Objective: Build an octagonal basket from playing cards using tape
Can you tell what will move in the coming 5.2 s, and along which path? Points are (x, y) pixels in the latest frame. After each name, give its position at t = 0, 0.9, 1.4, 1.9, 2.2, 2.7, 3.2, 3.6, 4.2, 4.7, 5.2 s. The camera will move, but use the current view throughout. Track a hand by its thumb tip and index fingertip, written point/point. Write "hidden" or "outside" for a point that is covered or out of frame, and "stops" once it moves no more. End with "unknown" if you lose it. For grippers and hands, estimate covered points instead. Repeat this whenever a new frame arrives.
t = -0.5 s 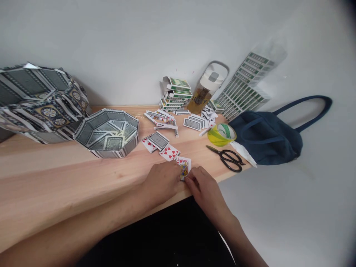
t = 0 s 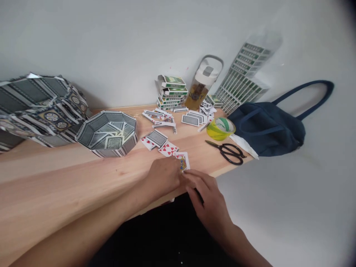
left hand: (177, 173)/(177, 175) (177, 169)/(176, 174) (177, 169)/(175, 173) (176, 169)/(175, 170) (176, 169)/(174, 169) (176, 186)/(184, 178) (172, 191)/(185, 175) (172, 191)/(184, 175) (181, 189)/(187, 177) (176, 185)/(180, 178) (176, 185)/(180, 179)
right hand: (190, 187)/(182, 177) (186, 192)/(179, 173) (181, 195)/(179, 174) (183, 195)/(179, 175) (185, 195)/(180, 176) (186, 196)/(180, 175) (185, 196)/(181, 172) (185, 196)/(179, 173) (183, 192)/(180, 173) (186, 188)/(180, 173) (185, 187)/(180, 172)

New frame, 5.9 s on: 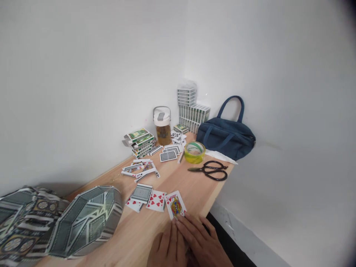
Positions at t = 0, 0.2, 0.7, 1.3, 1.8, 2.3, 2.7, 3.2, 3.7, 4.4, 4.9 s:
left hand: (179, 244)/(181, 231) (179, 245)/(181, 232) (182, 246)/(181, 231) (183, 247)/(182, 231) (184, 247)/(182, 229) (185, 247)/(182, 229) (184, 247)/(182, 230) (186, 247)/(182, 229) (186, 248)/(182, 230) (183, 249)/(183, 229) (186, 250)/(181, 231)
right hand: (190, 240)/(176, 224) (190, 239)/(176, 224) (196, 241)/(176, 224) (195, 237)/(176, 224) (192, 240)/(180, 224) (189, 245)/(180, 223) (190, 244)/(180, 223) (201, 237)/(179, 222) (212, 239)/(185, 219) (202, 245)/(176, 225) (208, 239)/(183, 220)

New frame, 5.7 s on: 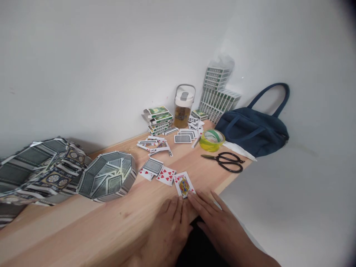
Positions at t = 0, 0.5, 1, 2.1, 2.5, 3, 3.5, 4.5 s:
jack of hearts playing card: (184, 185) (192, 190) (190, 190) (189, 199) (188, 199) (182, 211) stops
left hand: (188, 221)/(187, 204) (181, 203)/(188, 196) (189, 218)/(191, 203) (181, 211)/(183, 196) (172, 205)/(181, 189) (186, 231)/(189, 221) (183, 235)/(190, 236) (181, 225)/(185, 234)
right hand: (205, 216)/(187, 199) (204, 229)/(187, 220) (205, 202)/(194, 187) (212, 228)/(195, 215) (204, 213)/(191, 203) (195, 225)/(187, 219) (191, 229)/(187, 230) (191, 225)/(189, 231)

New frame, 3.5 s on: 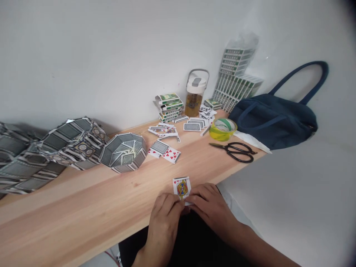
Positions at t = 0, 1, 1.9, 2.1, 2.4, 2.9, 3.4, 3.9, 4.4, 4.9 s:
left hand: (182, 205)/(188, 207) (182, 197)/(185, 206) (179, 194)/(180, 196) (181, 193)/(181, 196) (178, 199)/(181, 200) (179, 197)/(180, 204) (179, 206)/(183, 208) (178, 199)/(179, 206) (179, 200)/(184, 200) (176, 195)/(179, 203)
right hand: (190, 202)/(186, 203) (191, 200)/(188, 204) (192, 196)/(185, 194) (196, 206)/(185, 193) (198, 209)/(186, 193) (199, 209)/(187, 193) (188, 203)/(185, 205) (189, 199)/(188, 203) (189, 195)/(190, 199) (188, 196)/(189, 200)

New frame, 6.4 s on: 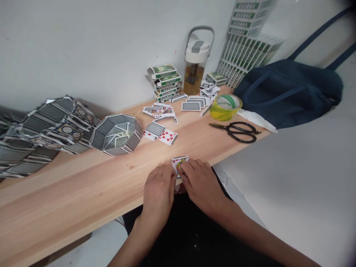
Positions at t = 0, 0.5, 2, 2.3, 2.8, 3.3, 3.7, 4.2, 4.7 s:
jack of hearts playing card: (181, 167) (181, 167) (182, 168) (183, 168) (184, 169) (184, 168) (183, 172) (189, 171) (189, 172)
left hand: (173, 175)/(175, 178) (172, 191)/(179, 177) (175, 196)/(183, 177) (176, 195)/(184, 177) (175, 195)/(184, 178) (175, 194)/(184, 178) (175, 191)/(177, 177) (177, 190)/(168, 174) (182, 184)/(177, 177)
right hand: (183, 172)/(182, 175) (183, 173)/(182, 175) (191, 173)/(185, 172) (191, 179)/(186, 176) (191, 177)/(187, 176) (192, 178)/(187, 177) (191, 182)/(189, 180) (193, 184)/(191, 186) (189, 191)/(186, 195)

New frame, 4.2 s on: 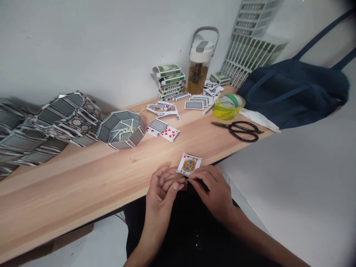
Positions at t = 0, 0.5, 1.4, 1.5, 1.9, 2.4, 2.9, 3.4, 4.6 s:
jack of hearts playing card: (189, 165) (189, 166) (200, 184) (196, 187) (195, 185) (192, 189) (191, 188) (192, 191) (193, 194)
left hand: (177, 182)/(169, 168) (182, 177)/(177, 170) (187, 187)/(189, 157) (189, 188)/(194, 159) (187, 183)/(191, 173) (185, 183)/(194, 178) (185, 180)/(186, 176) (189, 184)/(191, 179) (190, 186)/(195, 183)
right hand: (193, 178)/(190, 180) (188, 184)/(186, 188) (195, 185)/(189, 177) (193, 182)/(190, 182) (198, 177)/(197, 180) (197, 181)/(191, 181) (197, 180)/(194, 184) (199, 181)/(198, 188) (199, 183)/(200, 192)

